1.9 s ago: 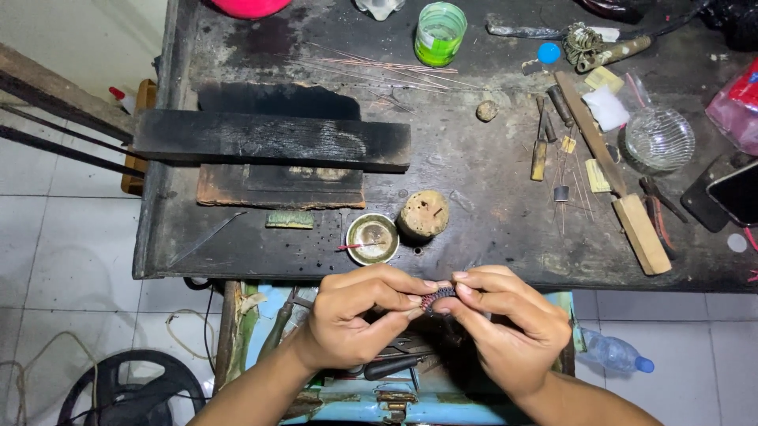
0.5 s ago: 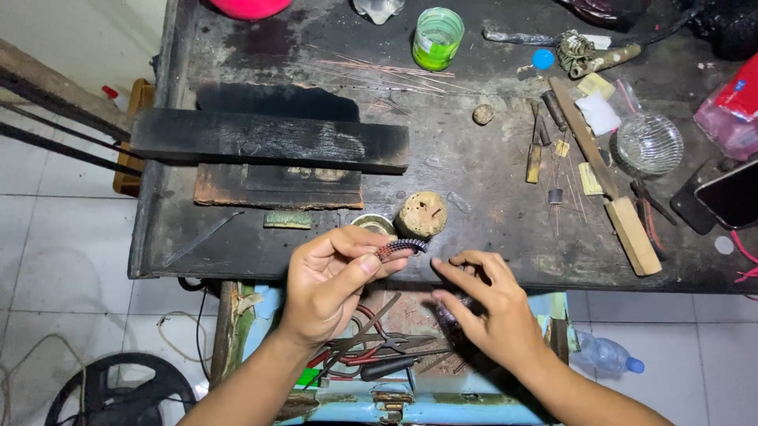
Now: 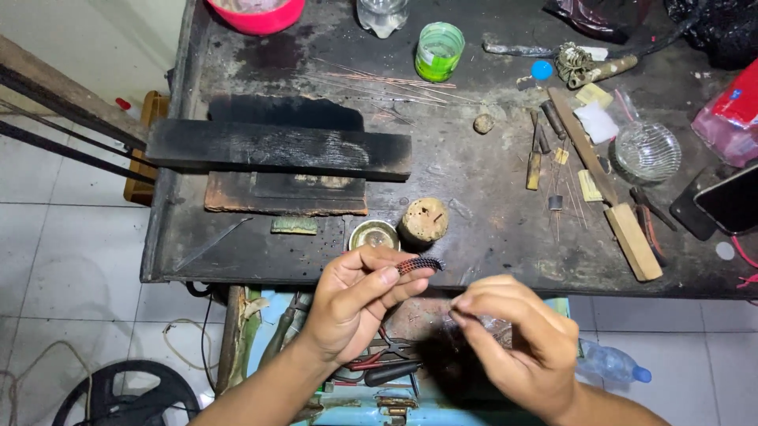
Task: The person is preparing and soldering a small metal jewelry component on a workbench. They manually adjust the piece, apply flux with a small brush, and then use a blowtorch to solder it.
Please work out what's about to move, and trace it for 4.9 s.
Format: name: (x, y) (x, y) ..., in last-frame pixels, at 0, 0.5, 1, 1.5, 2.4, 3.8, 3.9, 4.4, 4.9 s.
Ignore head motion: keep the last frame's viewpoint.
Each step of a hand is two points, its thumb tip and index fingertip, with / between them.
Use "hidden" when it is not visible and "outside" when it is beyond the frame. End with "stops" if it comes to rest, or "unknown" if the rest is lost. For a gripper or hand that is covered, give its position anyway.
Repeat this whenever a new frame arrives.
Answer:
beaded copper jewelry piece: (418, 264) (418, 277) (419, 280) (420, 279) (418, 272) (416, 268) stops
left hand: (394, 274)/(398, 270) (405, 281)/(405, 283) (409, 281)/(409, 286) (410, 280)/(411, 288) (407, 277)/(411, 276) stops
right hand: (458, 314)/(464, 308) (439, 298)/(437, 265) (436, 292)/(446, 260) (433, 291)/(451, 262) (429, 289)/(424, 276) (424, 290)/(418, 275) (422, 290)/(418, 276) (424, 291)/(420, 277) (417, 295)/(415, 277)

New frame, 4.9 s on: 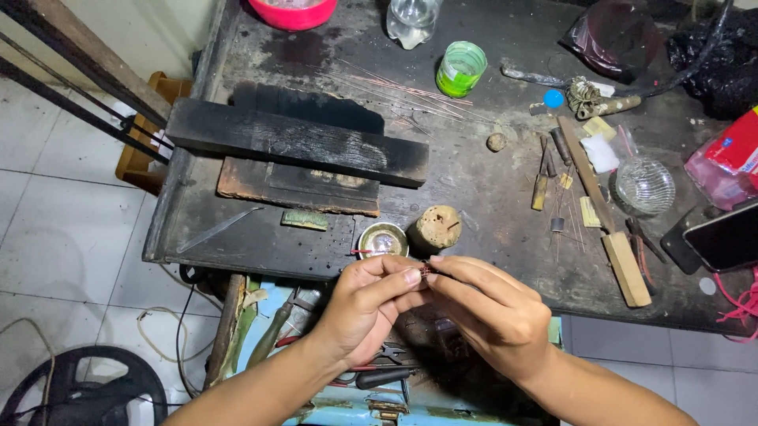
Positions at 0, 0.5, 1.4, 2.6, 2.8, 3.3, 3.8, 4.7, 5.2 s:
beaded copper jewelry piece: (426, 271) (429, 275) (472, 253) (469, 274) (470, 274) (468, 271) (472, 266) (466, 272) (473, 269)
left hand: (415, 276)/(417, 278) (418, 279)/(417, 285) (463, 255)/(466, 245) (449, 288)/(460, 271) (450, 286)/(462, 271) (456, 277)/(461, 268) (456, 272)/(461, 264) (441, 283)/(459, 271) (451, 274)/(462, 268)
right hand: (433, 298)/(432, 280) (443, 303)/(437, 286) (466, 261)/(476, 253) (475, 281)/(477, 278) (476, 277)/(478, 277) (474, 268)/(474, 276) (482, 266)/(480, 269) (472, 262)/(475, 274) (479, 267)/(481, 272)

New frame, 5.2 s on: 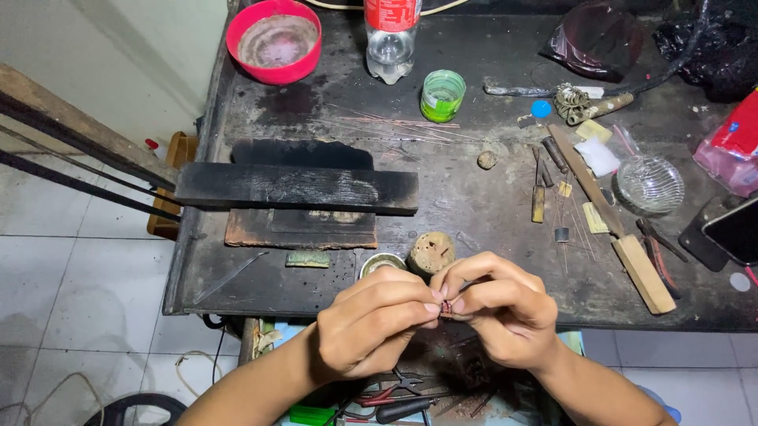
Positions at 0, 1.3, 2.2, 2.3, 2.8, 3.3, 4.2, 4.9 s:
beaded copper jewelry piece: (447, 308) (438, 311) (439, 307) (439, 306) (438, 305) (430, 300) (432, 309) (430, 309)
left hand: (423, 315)/(432, 309) (415, 330)/(423, 312) (428, 315)/(431, 299) (429, 317)/(428, 298) (423, 313)/(424, 290) (421, 312)/(416, 299) (418, 319)/(418, 309) (419, 315)/(417, 307)
right hand: (456, 303)/(457, 308) (449, 309)/(452, 312) (452, 313)/(450, 305) (451, 313)/(448, 305) (461, 311)/(460, 302) (443, 304)/(444, 299) (442, 309)/(442, 306) (441, 307)/(439, 305)

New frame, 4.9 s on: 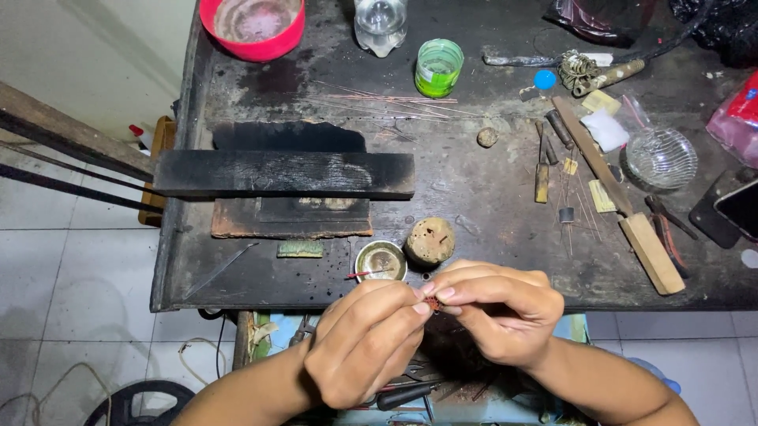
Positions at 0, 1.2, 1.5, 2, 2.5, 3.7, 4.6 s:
beaded copper jewelry piece: (432, 304) (458, 262) (467, 231) (466, 240) (446, 251) (474, 256) (472, 270)
left hand: (420, 311)/(418, 305) (443, 283)/(443, 268) (454, 252)/(447, 240) (453, 258)/(442, 248) (451, 249)/(451, 241) (450, 266)/(455, 256) (446, 277)/(458, 263)
right hand: (444, 301)/(442, 299) (471, 261)/(470, 255) (475, 228)/(478, 225) (477, 243)/(475, 235) (462, 255)/(464, 244) (482, 263)/(496, 256) (481, 294)/(489, 274)

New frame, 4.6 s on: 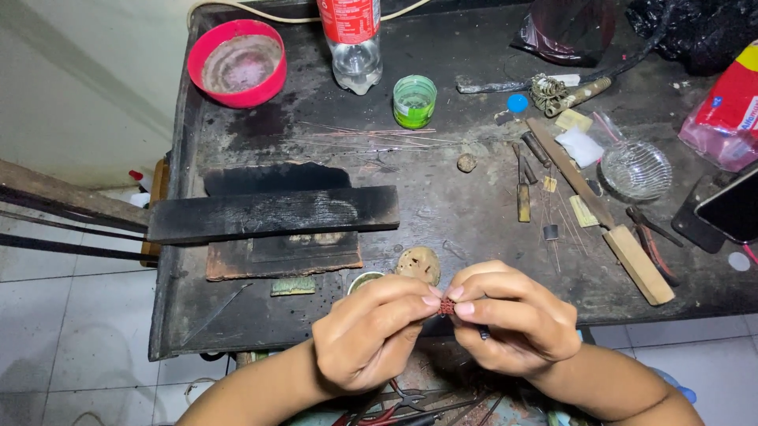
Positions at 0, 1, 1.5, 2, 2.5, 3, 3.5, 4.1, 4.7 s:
beaded copper jewelry piece: (447, 305) (445, 295) (440, 294) (434, 270) (426, 224) (417, 214) (418, 215) (438, 234) (437, 271)
left hand: (421, 314)/(431, 301) (425, 318)/(416, 281) (424, 303)/(412, 285) (418, 286)/(408, 263) (395, 240)/(400, 213) (383, 220)/(391, 195) (381, 221)/(393, 200) (410, 253)/(411, 225) (424, 276)/(424, 268)
right hand: (458, 327)/(464, 307) (447, 322)/(457, 311) (441, 318)/(450, 307) (433, 293)/(487, 282) (431, 244)/(464, 227) (410, 252)/(460, 197) (415, 247)/(454, 203) (439, 243)/(453, 239) (440, 281)/(453, 265)

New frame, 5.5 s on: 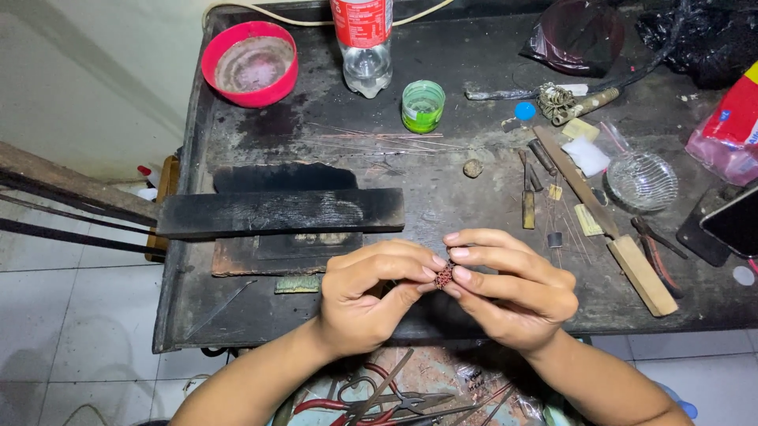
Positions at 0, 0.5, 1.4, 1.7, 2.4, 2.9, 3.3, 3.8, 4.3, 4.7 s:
beaded copper jewelry piece: (445, 275) (444, 274) (443, 274) (443, 274) (444, 272) (453, 251) (433, 245) (429, 240) (431, 243) (428, 238)
left hand: (430, 280)/(430, 278) (430, 281)/(430, 278) (428, 280)/(430, 276) (427, 278)/(430, 278) (432, 277)/(431, 272) (435, 284)/(448, 259) (419, 262)/(428, 251) (415, 251)/(430, 245) (417, 254)/(431, 248) (412, 248)/(425, 245)
right hand: (448, 284)/(458, 277) (447, 283)/(457, 278) (447, 284)/(457, 277) (447, 285)/(457, 278) (447, 279)/(461, 269) (442, 266)/(462, 262) (437, 266)/(450, 247) (428, 267)/(470, 229) stops

